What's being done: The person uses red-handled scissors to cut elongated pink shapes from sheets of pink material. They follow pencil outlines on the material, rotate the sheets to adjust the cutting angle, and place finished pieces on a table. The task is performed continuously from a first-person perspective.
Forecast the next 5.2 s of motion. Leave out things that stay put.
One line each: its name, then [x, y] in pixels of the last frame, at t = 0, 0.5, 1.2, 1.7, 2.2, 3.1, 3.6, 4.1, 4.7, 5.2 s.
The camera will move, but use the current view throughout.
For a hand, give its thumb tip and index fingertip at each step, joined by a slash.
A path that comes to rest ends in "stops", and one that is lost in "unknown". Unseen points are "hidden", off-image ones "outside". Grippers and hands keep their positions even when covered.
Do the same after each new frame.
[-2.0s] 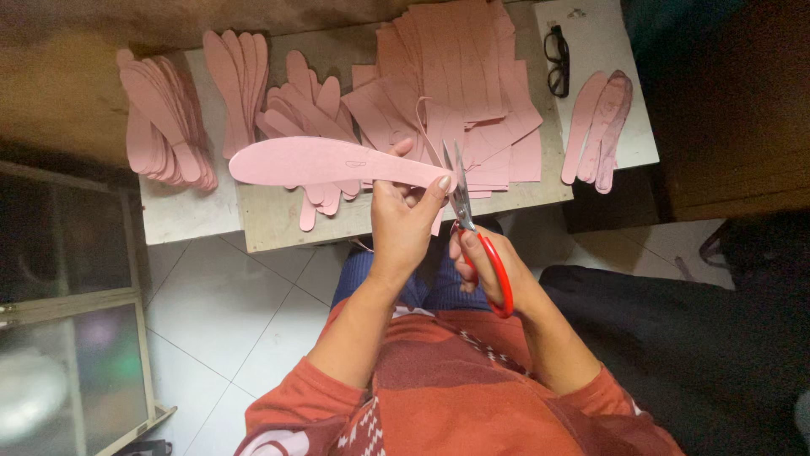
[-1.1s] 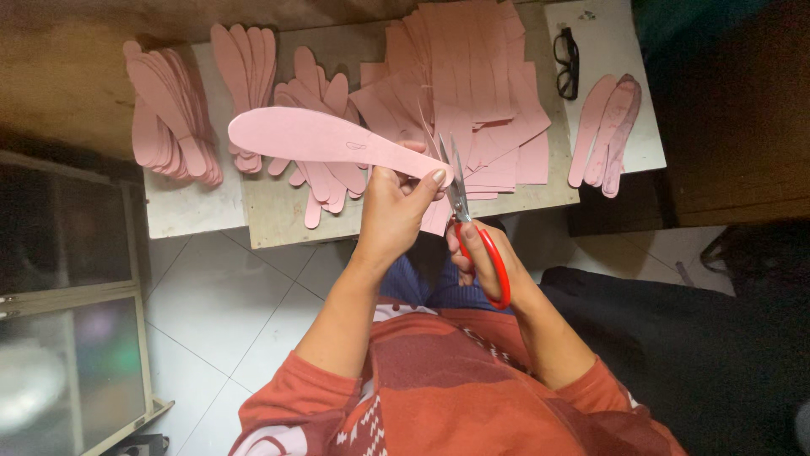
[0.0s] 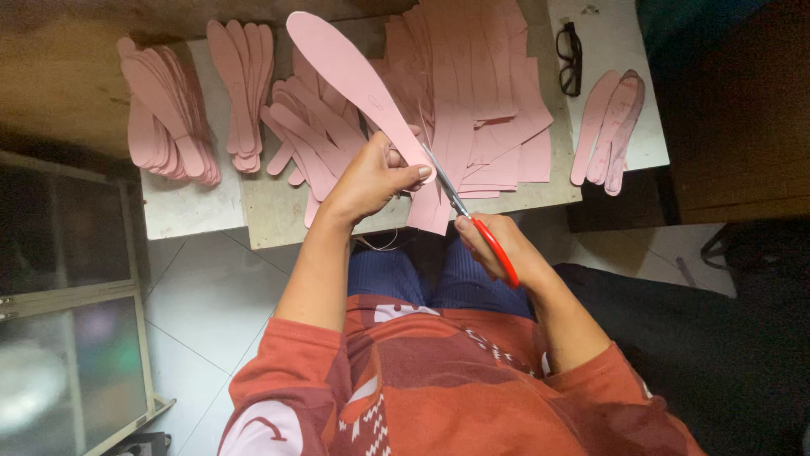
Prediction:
red-handled scissors: [467, 215] [464, 211] [488, 229] [496, 229] [505, 247] [563, 246] [509, 247] [500, 261] [497, 276] [495, 275]
pink insole-shaped cutout: [361, 90] [363, 93] [294, 81] hidden hidden hidden hidden hidden hidden hidden
pink strip with pencilled insole outline: [451, 149] [451, 149] [439, 136] [443, 121] [445, 202] [418, 155] [457, 184] [456, 195] [456, 198] [455, 201]
left hand: [425, 169]/[418, 132] [425, 169]/[416, 131] [462, 169]/[419, 133] [446, 147]/[432, 124] [412, 149]/[398, 122] [432, 216]/[410, 171] [445, 215]/[435, 169] [452, 226]/[445, 185] stops
right hand: [461, 218]/[477, 248] [455, 212]/[469, 245] [473, 232]/[474, 251] [470, 233]/[474, 236] [471, 267]/[481, 266] [543, 252]/[519, 235] [485, 274]/[480, 253] [492, 294]/[479, 268] [485, 290]/[471, 275] [485, 289]/[486, 295]

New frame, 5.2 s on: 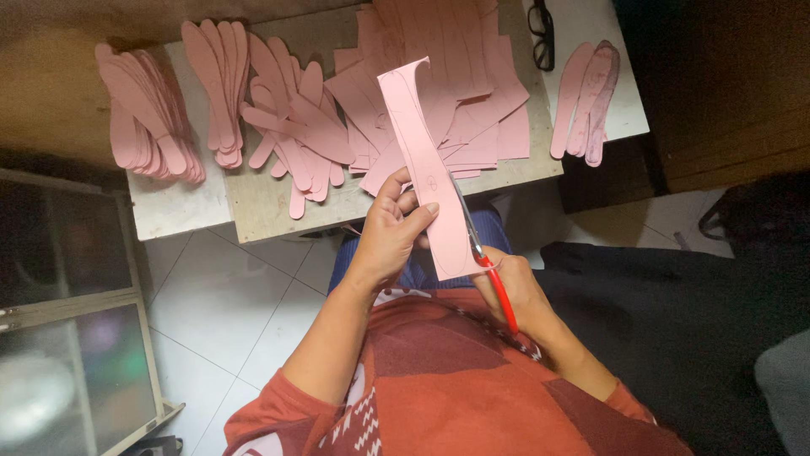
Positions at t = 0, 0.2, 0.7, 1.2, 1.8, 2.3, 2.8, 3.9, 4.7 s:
pink strip with pencilled insole outline: [427, 176] [425, 180] [446, 201] [442, 201] [453, 236] [450, 231] [456, 255] [460, 260] [474, 275]
left hand: [434, 207]/[426, 172] [426, 191]/[417, 160] [445, 210]/[438, 174] [442, 209]/[435, 178] [444, 214]/[436, 176] [441, 209]/[432, 174] [435, 197]/[427, 165] [440, 200]/[432, 170] [450, 197]/[445, 183]
right hand: [471, 268]/[474, 274] [474, 273]/[484, 277] [478, 264]/[457, 241] [481, 266]/[471, 261] [466, 270]/[449, 246] [463, 273]/[465, 265] [464, 275]/[465, 268] [456, 275]/[451, 249] [462, 257]/[451, 226]

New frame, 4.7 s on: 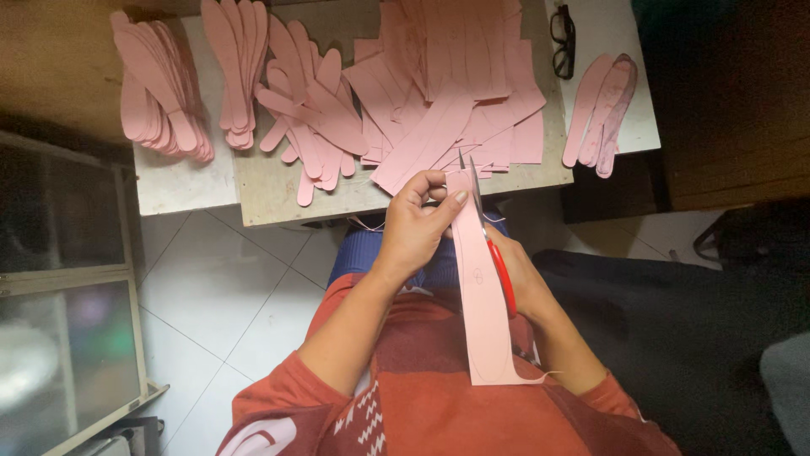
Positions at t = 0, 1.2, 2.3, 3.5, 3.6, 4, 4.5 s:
red-handled scissors: [489, 241] [492, 222] [496, 236] [495, 218] [494, 217] [491, 225] [491, 227]
pink strip with pencilled insole outline: [478, 276] [455, 280] [389, 269] [376, 182] [374, 181] [367, 155] [372, 136]
left hand: [461, 196]/[456, 182] [471, 188]/[469, 180] [461, 210]/[469, 200] [472, 179]/[483, 195] [467, 181]/[480, 200] [460, 179]/[468, 181] [463, 180]/[453, 171]
right hand: [467, 258]/[458, 226] [482, 233]/[471, 227] [493, 249]/[485, 258] [499, 230]/[455, 221] [501, 231]/[462, 215] [500, 234]/[474, 255] [490, 242]/[465, 235]

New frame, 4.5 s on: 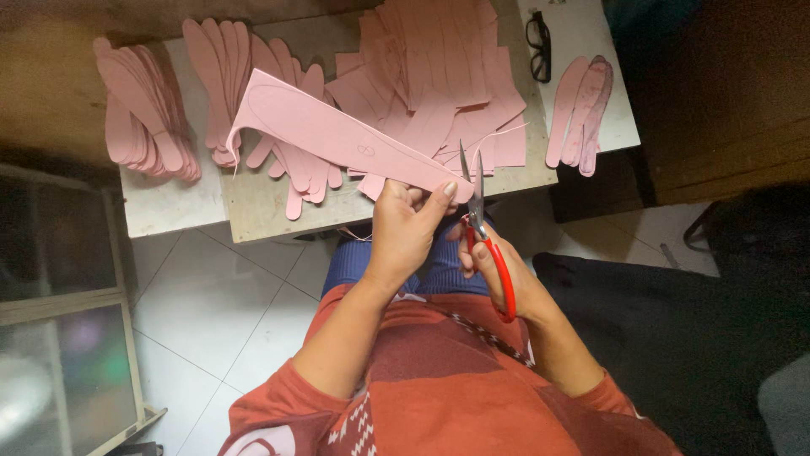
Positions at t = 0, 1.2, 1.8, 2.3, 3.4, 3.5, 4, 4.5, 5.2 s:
red-handled scissors: [478, 231] [477, 244] [476, 246] [479, 245] [481, 251] [480, 251] [484, 256] [485, 261] [487, 273]
pink strip with pencilled insole outline: [357, 147] [384, 114] [410, 100] [423, 109] [435, 134] [434, 133] [432, 157] [434, 170] [436, 167]
left hand: [449, 186]/[438, 177] [440, 192]/[424, 162] [444, 193]/[431, 155] [453, 203]/[439, 160] [451, 201]/[446, 169] [451, 201]/[445, 170] [439, 185]/[430, 155] [439, 191]/[432, 168] [441, 190]/[433, 161]
right hand: [477, 245]/[454, 239] [473, 255]/[485, 277] [467, 261]/[459, 255] [470, 251]/[477, 272] [471, 259]/[457, 244] [467, 251]/[461, 251] [465, 265]/[468, 265] [467, 263]/[449, 232] [462, 261]/[466, 263]

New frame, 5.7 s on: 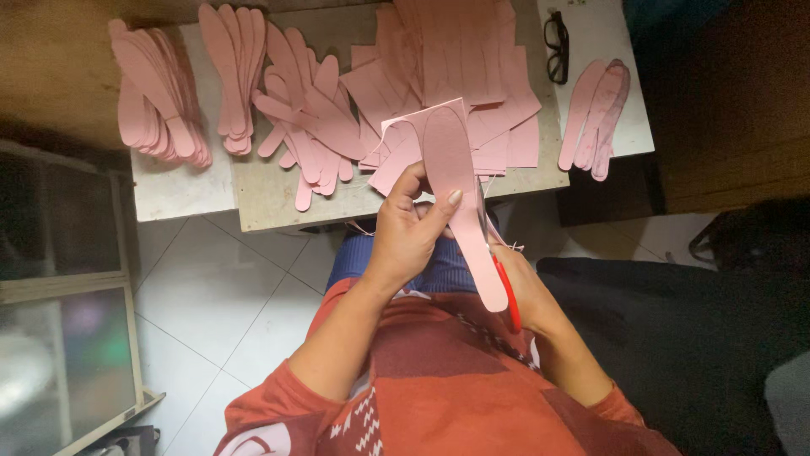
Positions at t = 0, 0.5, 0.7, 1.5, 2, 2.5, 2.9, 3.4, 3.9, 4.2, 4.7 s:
red-handled scissors: [495, 260] [496, 265] [493, 264] [491, 249] [490, 246] [489, 249] [487, 247] [499, 245] stops
pink strip with pencilled insole outline: [462, 205] [457, 198] [448, 205] [465, 224] [465, 242] [464, 244] [458, 242] [472, 265] [460, 264] [460, 274] [442, 270]
left hand: [458, 196]/[452, 171] [453, 191]/[445, 162] [444, 170]/[438, 155] [460, 188]/[459, 169] [469, 203]/[466, 178] [469, 204]/[467, 180] [449, 182]/[444, 163] [472, 200]/[466, 180] [468, 198]/[464, 179] [476, 213]/[475, 189] [470, 210]/[476, 187]
right hand: [477, 275]/[468, 252] [478, 267]/[478, 268] [472, 267]/[470, 263] [476, 255]/[478, 259] [480, 256]/[469, 235] [484, 258]/[473, 252] [479, 258]/[475, 260] [486, 246]/[474, 221] [490, 255]/[483, 255] [486, 250]/[474, 216] [493, 255]/[491, 263]

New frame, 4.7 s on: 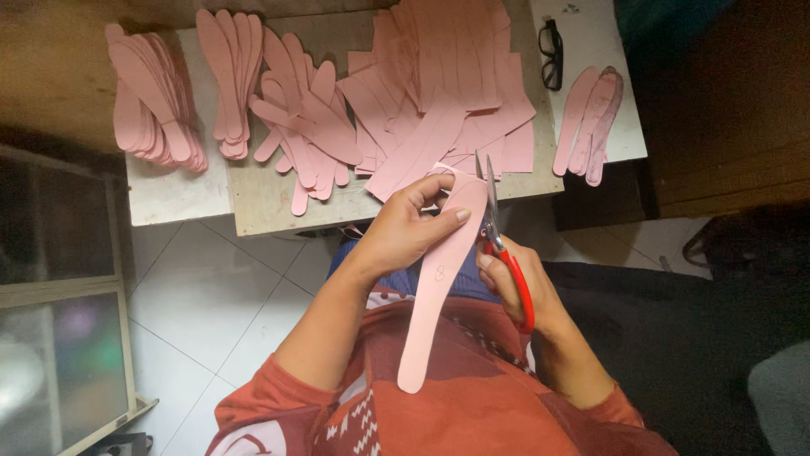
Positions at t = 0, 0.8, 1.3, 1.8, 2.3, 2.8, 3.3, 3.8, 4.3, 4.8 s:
red-handled scissors: [496, 248] [502, 261] [498, 262] [484, 225] [489, 233] [487, 248] [489, 258] [489, 246] stops
pink strip with pencilled insole outline: [438, 275] [417, 283] [377, 250] [382, 188] [379, 177] [374, 157] [382, 150] [416, 130] [405, 130] [422, 129]
left hand: [466, 215]/[472, 192] [460, 237]/[475, 214] [424, 199]/[451, 199] [450, 185]/[459, 186] [447, 184]/[454, 181] [440, 189]/[448, 181] [440, 194]/[448, 188] [460, 191]/[454, 172] [452, 190]/[449, 172] [456, 198]/[456, 174]
right hand: [489, 259]/[487, 267] [493, 276]/[490, 273] [495, 281]/[494, 294] [486, 235]/[450, 229] [495, 246]/[463, 250] [490, 262]/[477, 276] [493, 271]/[491, 294] [484, 254]/[469, 259] [482, 254]/[474, 269] [480, 250]/[469, 251]

